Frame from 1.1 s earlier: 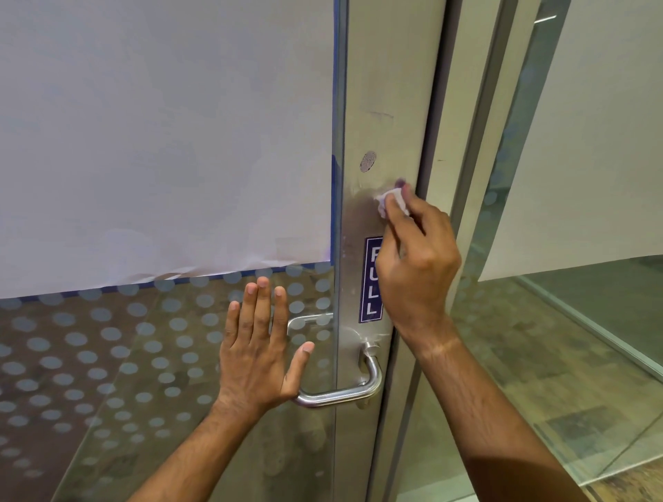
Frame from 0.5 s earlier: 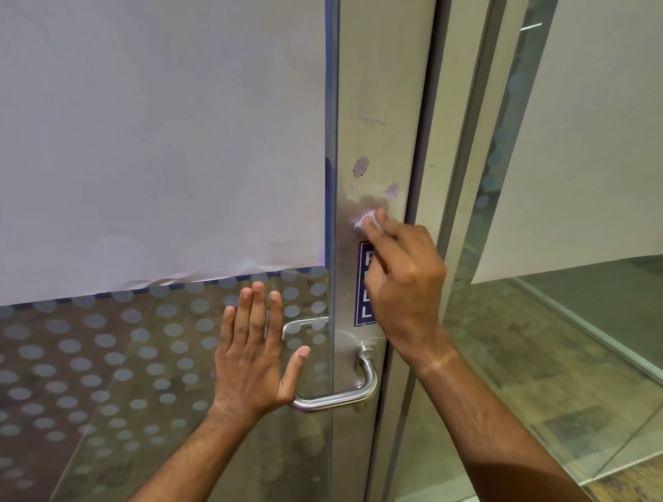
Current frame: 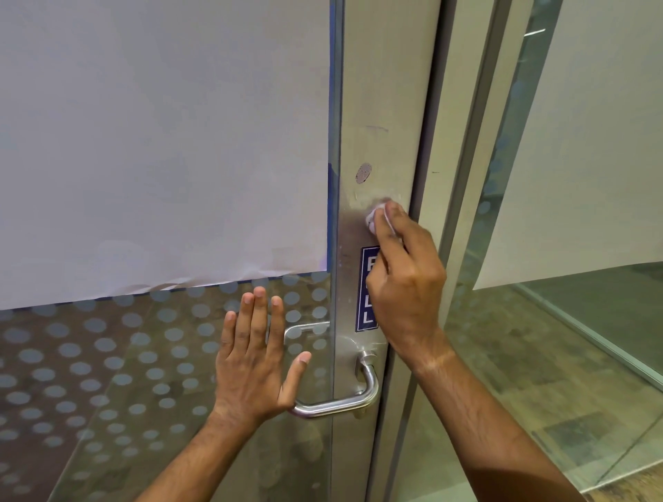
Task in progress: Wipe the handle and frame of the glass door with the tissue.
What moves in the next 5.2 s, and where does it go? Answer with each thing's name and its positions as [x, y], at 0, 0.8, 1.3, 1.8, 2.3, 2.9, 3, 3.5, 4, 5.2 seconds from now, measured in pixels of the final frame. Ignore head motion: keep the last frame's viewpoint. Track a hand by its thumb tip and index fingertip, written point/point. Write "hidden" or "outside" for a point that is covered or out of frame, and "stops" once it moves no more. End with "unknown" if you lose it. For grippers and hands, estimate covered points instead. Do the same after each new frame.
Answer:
crumpled white tissue: [377, 217] [373, 176] [371, 184] [369, 189] [374, 229] [367, 213] [366, 210] [372, 198] [346, 213] [366, 267]
right hand: [391, 239]/[384, 209] [401, 187]/[389, 161] [384, 196]/[378, 174] [383, 200]/[376, 180] [389, 228]/[380, 202] [365, 235]/[373, 206] [375, 236]/[375, 202] [392, 232]/[386, 186] [369, 245]/[350, 207] [385, 287]/[374, 261]

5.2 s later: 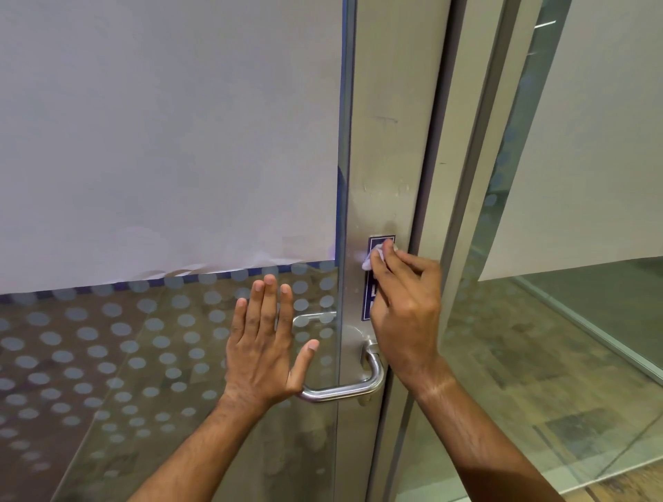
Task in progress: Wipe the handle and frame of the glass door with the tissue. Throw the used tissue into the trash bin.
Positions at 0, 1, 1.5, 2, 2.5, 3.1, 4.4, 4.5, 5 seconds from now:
crumpled white tissue: [374, 257] [353, 337] [384, 321] [344, 355] [395, 306] [373, 305] outside outside outside
left hand: [312, 332]/[281, 279] [313, 331]/[280, 278] [314, 331]/[282, 278] [314, 332]/[281, 278] [311, 332]/[277, 279] [271, 357]/[230, 300] unknown
right hand: [392, 276]/[382, 250] [356, 352]/[349, 343] [385, 332]/[381, 317] [348, 354]/[341, 352] [398, 315]/[397, 290] [384, 317]/[379, 293] outside outside outside

